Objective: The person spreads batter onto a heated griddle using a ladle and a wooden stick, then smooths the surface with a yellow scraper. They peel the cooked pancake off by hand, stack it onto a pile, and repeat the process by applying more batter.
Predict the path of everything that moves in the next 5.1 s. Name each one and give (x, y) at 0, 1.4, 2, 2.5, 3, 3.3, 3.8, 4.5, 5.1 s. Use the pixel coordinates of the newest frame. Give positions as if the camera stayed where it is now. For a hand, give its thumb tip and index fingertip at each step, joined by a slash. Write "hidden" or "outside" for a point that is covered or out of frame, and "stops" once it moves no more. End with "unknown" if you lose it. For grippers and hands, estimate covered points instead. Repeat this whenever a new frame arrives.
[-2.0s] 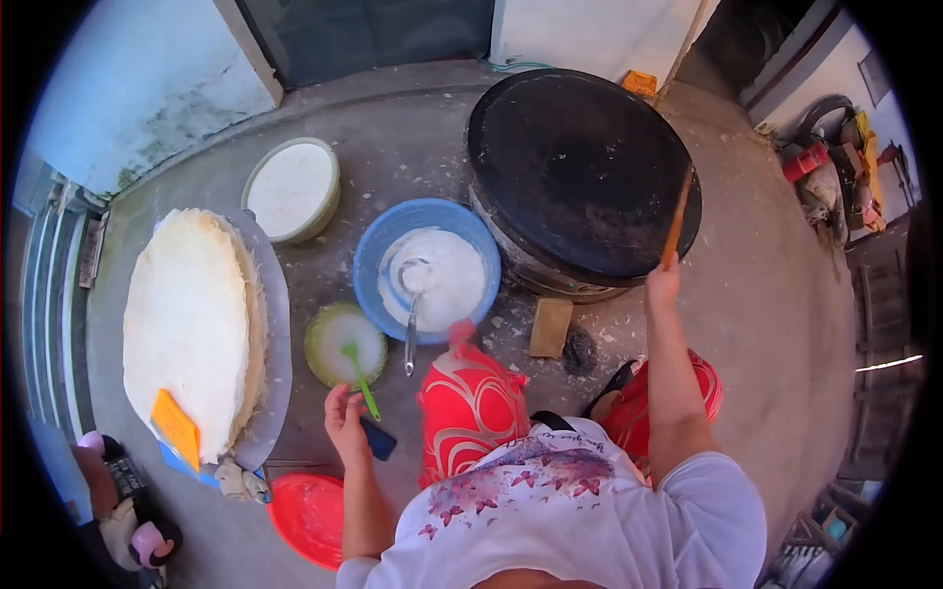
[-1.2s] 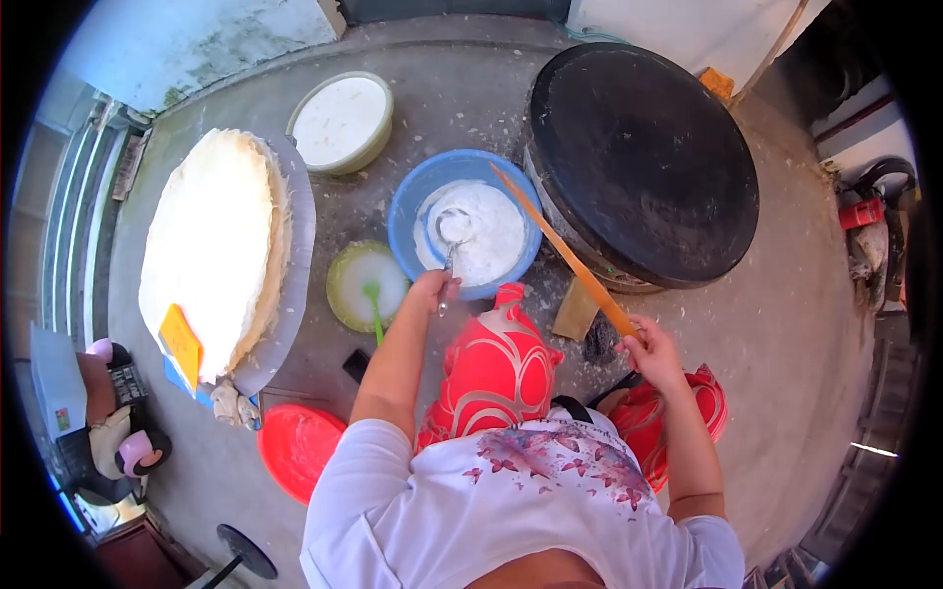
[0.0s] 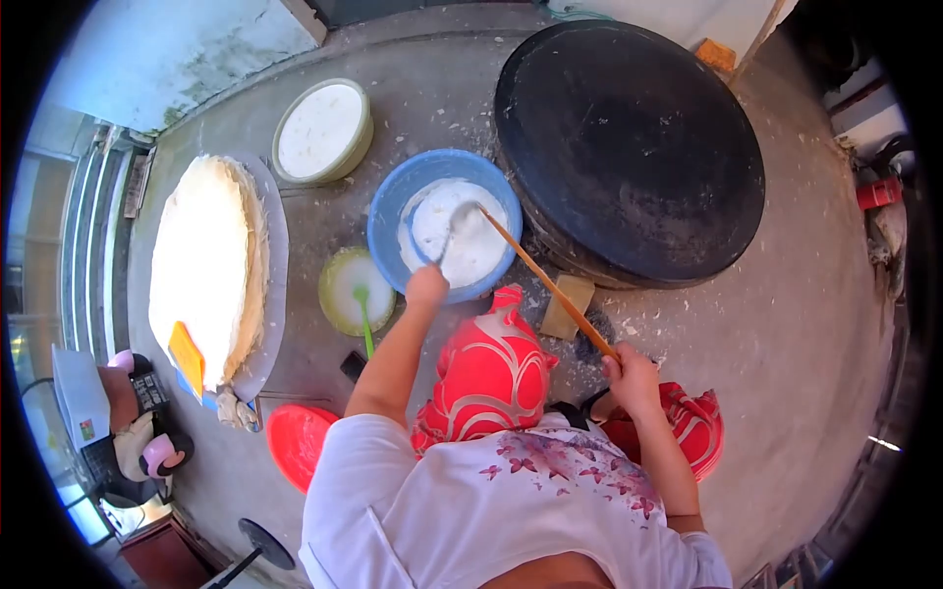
metal ladle: (448, 240) (410, 259) (501, 101) (523, 99) (536, 52) (554, 9) (479, 121) (437, 230) (433, 233)
long flat wooden stick: (553, 287) (565, 248) (647, 184) (590, 134) (593, 157) (606, 118) (628, 135) (625, 108) (614, 119)
left hand: (438, 274)/(433, 276) (406, 290)/(418, 289) (499, 151)/(510, 141) (519, 160)/(512, 142) (517, 88)/(530, 89) (519, 49)/(554, 39) (434, 187)/(466, 172) (417, 268)/(437, 256) (418, 269)/(436, 258)
right hand: (608, 361)/(613, 356) (614, 359)/(616, 345) (689, 292)/(696, 253) (642, 221)/(639, 188) (660, 236)/(651, 202) (645, 180)/(634, 147) (645, 171)/(633, 147) (651, 170)/(650, 143) (652, 178)/(648, 149)

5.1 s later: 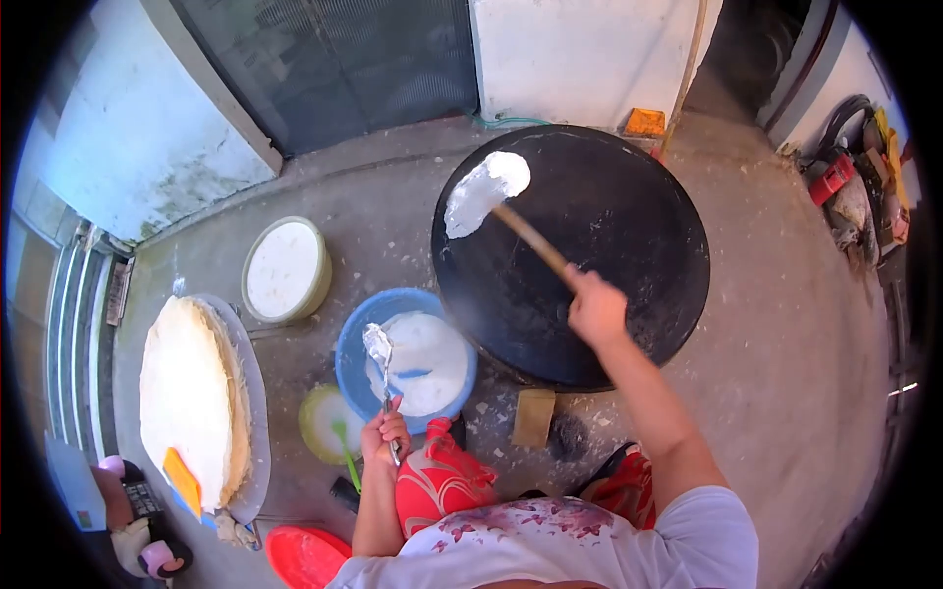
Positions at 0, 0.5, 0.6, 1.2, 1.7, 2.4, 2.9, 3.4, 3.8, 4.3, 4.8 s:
metal ladle: (386, 386) (389, 392) (387, 389) (389, 388) (387, 388) (387, 387) (383, 389) (375, 388) (350, 387) (389, 386) (377, 397)
long flat wooden stick: (539, 244) (557, 211) (528, 238) (579, 207) (561, 188) (598, 189) (650, 214) (671, 245) (693, 226) (686, 238) (631, 242)
left hand: (383, 409)/(397, 398) (383, 409)/(397, 399) (383, 408)/(397, 399) (384, 408)/(398, 398) (382, 408)/(397, 399) (382, 407)/(396, 399) (379, 408)/(393, 399) (370, 410)/(383, 400) (348, 414)/(361, 400) (378, 416)/(397, 403) (371, 423)/(390, 412)
right hand: (584, 293)/(576, 266) (581, 266)/(579, 237) (567, 284)/(563, 253) (588, 262)/(593, 233) (590, 245)/(596, 214) (610, 249)/(623, 220) (641, 283)/(659, 249) (674, 305)/(688, 281) (705, 267)/(702, 252) (689, 267)/(681, 260) (652, 282)/(649, 270)

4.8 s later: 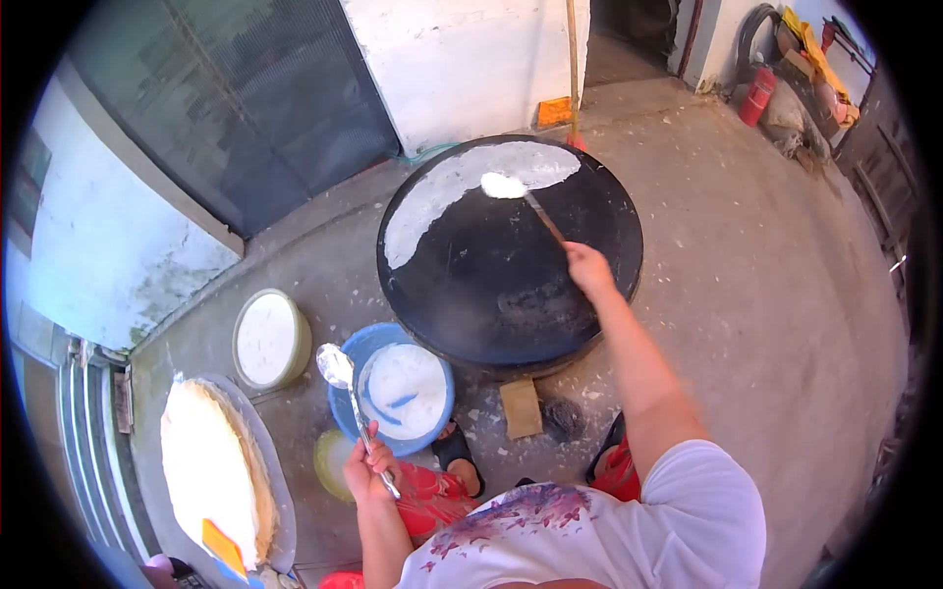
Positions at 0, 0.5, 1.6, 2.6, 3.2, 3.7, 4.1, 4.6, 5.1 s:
metal ladle: (358, 414) (353, 416) (353, 420) (351, 432) (342, 437) (338, 442) (339, 441) (343, 440) (349, 440)
long flat wooden stick: (548, 222) (544, 225) (495, 260) (473, 347) (399, 320) (426, 354) (449, 370) (444, 384) (506, 374)
left hand: (359, 438)/(372, 424) (356, 440)/(367, 425) (356, 444)/(370, 430) (353, 453)/(367, 441) (345, 460)/(359, 448) (341, 462)/(355, 452) (342, 462)/(356, 452) (345, 459)/(359, 449) (349, 457)/(364, 449)
right hand: (578, 250)/(574, 241) (576, 253)/(574, 244) (519, 284)/(513, 277) (526, 391)/(519, 374) (412, 362)/(411, 327) (428, 397)/(435, 358) (443, 411)/(454, 374) (461, 423)/(462, 385) (513, 425)/(512, 385)

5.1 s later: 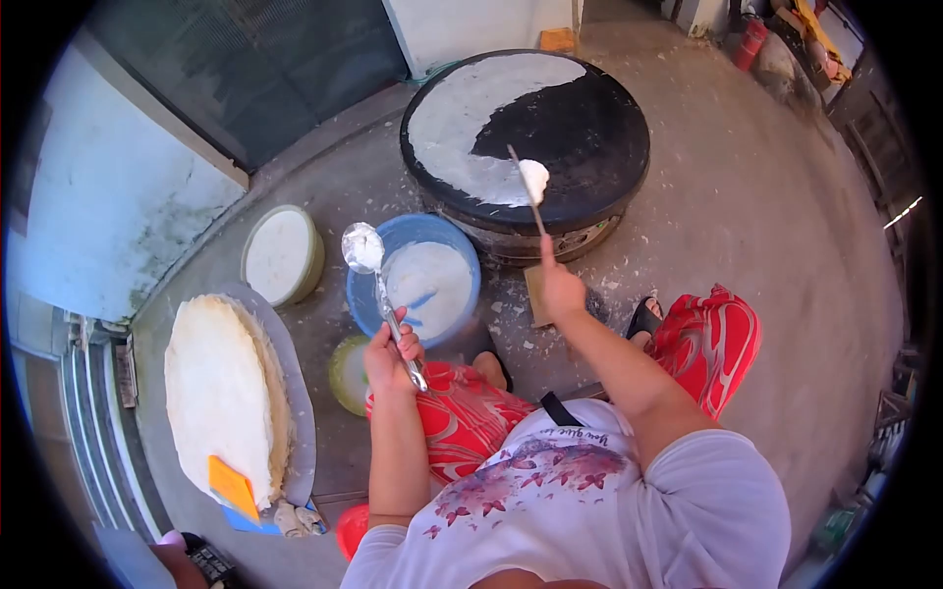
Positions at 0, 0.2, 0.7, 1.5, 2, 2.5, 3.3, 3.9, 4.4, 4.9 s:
metal ladle: (385, 302) (386, 296) (399, 291) (417, 268) (429, 256) (435, 245) (440, 232) (431, 245) (423, 252) (419, 260)
long flat wooden stick: (541, 228) (538, 229) (560, 248) (605, 224) (653, 181) (649, 124) (643, 100) (604, 109) (568, 118) (579, 117)
left hand: (383, 322)/(401, 310) (388, 318)/(404, 306) (397, 310)/(414, 299) (413, 290)/(430, 277) (424, 277)/(441, 265) (432, 264)/(448, 253) (437, 255)/(453, 244) (429, 268)/(444, 257) (422, 276)/(438, 263) (418, 284)/(434, 271)
right hand: (551, 283)/(548, 238) (562, 283)/(558, 241) (588, 274)/(579, 247) (647, 245)/(636, 220) (678, 207)/(666, 183) (671, 146)/(658, 132) (650, 114)/(643, 104) (622, 124)/(616, 122) (597, 136)/(590, 132) (593, 143)/(586, 139)

